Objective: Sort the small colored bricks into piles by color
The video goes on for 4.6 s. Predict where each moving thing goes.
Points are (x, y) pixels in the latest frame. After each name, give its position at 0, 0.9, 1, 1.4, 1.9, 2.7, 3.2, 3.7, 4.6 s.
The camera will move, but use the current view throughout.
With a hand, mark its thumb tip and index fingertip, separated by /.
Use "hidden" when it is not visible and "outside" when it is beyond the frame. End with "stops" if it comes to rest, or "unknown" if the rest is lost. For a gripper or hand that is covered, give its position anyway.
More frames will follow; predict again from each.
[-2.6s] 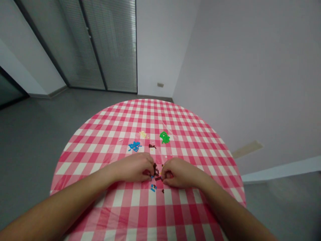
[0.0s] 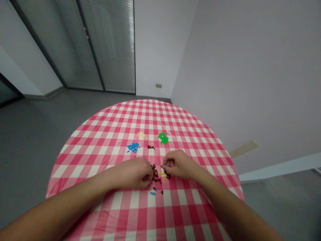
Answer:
long blue brick: (152, 193) (152, 193) (152, 193) (152, 193) (151, 193) (130, 147) hidden hidden hidden
left hand: (147, 180)/(146, 185) (128, 144)/(132, 146) (129, 144)/(133, 147) (137, 148)/(141, 151) (134, 141)/(135, 142) (131, 138)/(132, 139) unknown
right hand: (167, 168)/(164, 170) (150, 156)/(145, 159) (154, 174)/(151, 179) (158, 189)/(159, 193) (153, 195)/(157, 197) (133, 147)/(134, 151) (171, 155)/(170, 159) (167, 158)/(162, 162) (161, 149)/(159, 150)

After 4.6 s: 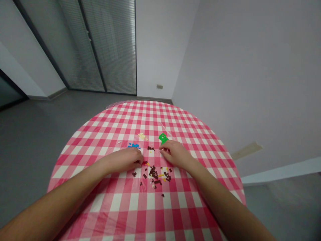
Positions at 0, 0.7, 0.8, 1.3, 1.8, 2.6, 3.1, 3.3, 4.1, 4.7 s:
small red brick: (144, 163) hidden hidden hidden hidden hidden hidden hidden hidden (150, 158)
tiny pink brick: (160, 149) (148, 150) (149, 151) (167, 148) stops
left hand: (139, 164)/(138, 170) (151, 153)/(149, 156) (152, 153)/(151, 155) (144, 162)/(150, 165) (142, 158)/(148, 155) (134, 151)/(135, 148) (135, 151)/(135, 148) (135, 150)/(136, 149) (139, 154)/(141, 151) (151, 161)/(150, 154)
right hand: (161, 150)/(159, 151) (148, 155)/(147, 153) (150, 155)/(147, 153) (172, 150)/(172, 156) (167, 148)/(163, 149) (156, 186)/(153, 185) (159, 169)/(157, 171) (152, 174)/(151, 178) (153, 176)/(153, 180) (152, 160)/(149, 161)

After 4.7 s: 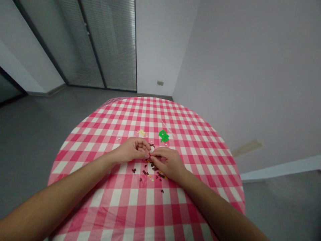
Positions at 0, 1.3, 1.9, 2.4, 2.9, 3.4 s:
small red brick: (150, 155) (176, 146) stops
left hand: (150, 157)/(150, 151) (148, 160)/(152, 163) (138, 161)/(143, 166) (143, 158)/(146, 161) (147, 144)/(148, 149) (143, 147)/(149, 150)
right hand: (152, 156)/(149, 157) (179, 146)/(177, 147) (154, 169)/(149, 169) (158, 166)/(154, 167) (160, 156)/(157, 154) (156, 140)/(153, 143)

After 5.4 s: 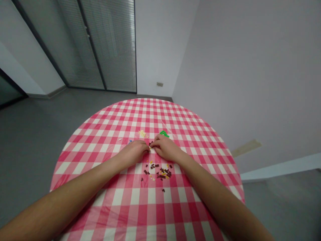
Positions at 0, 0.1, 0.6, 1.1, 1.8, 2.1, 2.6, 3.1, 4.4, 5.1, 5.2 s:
left hand: (146, 151)/(150, 154) (145, 150)/(150, 153) (149, 150)/(150, 155) (143, 173)/(147, 174) (146, 170)/(148, 178) (143, 165)/(146, 172) (151, 145)/(155, 148) (139, 178)/(142, 176) (140, 174)/(140, 180) (150, 146)/(154, 149) (149, 146)/(154, 148)
right hand: (154, 147)/(149, 148) (153, 149)/(148, 150) (157, 160)/(153, 164) (152, 170)/(149, 172) (154, 167)/(153, 169) (157, 166)/(155, 168) (158, 148)/(154, 150) (164, 161)/(160, 163) (168, 174)/(166, 177) (169, 172)/(166, 175) (170, 164)/(166, 166)

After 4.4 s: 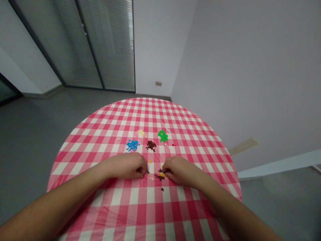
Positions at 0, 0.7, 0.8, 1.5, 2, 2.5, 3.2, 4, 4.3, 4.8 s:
left hand: (139, 173)/(139, 179) (149, 146)/(153, 148) (148, 145)/(153, 147) (148, 154)/(153, 157) (160, 168)/(160, 172) (152, 163)/(154, 167) (145, 150)/(152, 148) (143, 145)/(148, 144) (146, 152)/(149, 156) (146, 154)/(149, 158)
right hand: (167, 173)/(165, 176) (168, 171)/(165, 174) (169, 163)/(165, 165) (162, 149)/(157, 152) (172, 168)/(167, 170) (164, 174)/(161, 176) (168, 175)/(166, 178) (156, 144)/(152, 146) (168, 167)/(167, 172) (167, 172)/(165, 178)

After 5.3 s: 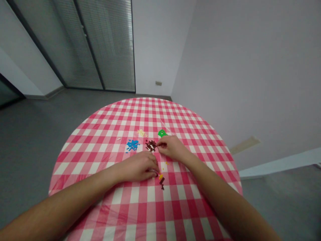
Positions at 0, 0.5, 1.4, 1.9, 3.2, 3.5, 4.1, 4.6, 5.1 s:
small dark brown brick: (162, 188) (162, 188) (166, 174) (168, 172) hidden hidden hidden hidden hidden
left hand: (156, 173)/(160, 176) (158, 175)/(156, 180) (155, 173)/(155, 178) (151, 145)/(153, 148) (151, 146)/(151, 148) (148, 145)/(151, 147) (141, 151)/(141, 157) (144, 166)/(143, 172) (148, 172)/(148, 174)
right hand: (161, 148)/(158, 150) (165, 167)/(161, 170) (169, 176)/(165, 176) (173, 174)/(169, 176) (160, 176)/(157, 179) (159, 159)/(156, 162) (160, 154)/(156, 156) (158, 177)/(154, 179) (158, 162)/(156, 167)

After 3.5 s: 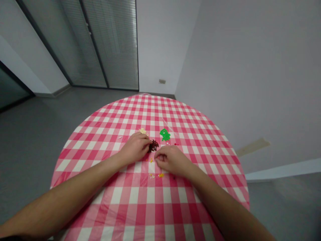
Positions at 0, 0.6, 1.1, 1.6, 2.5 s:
left hand: (149, 145)/(152, 147) (141, 150)/(141, 156) (144, 166)/(143, 172) (148, 172)/(148, 174) (155, 152)/(156, 155)
right hand: (160, 159)/(157, 162) (161, 154)/(157, 156) (158, 177)/(155, 179) (159, 162)/(157, 167) (154, 152)/(161, 149)

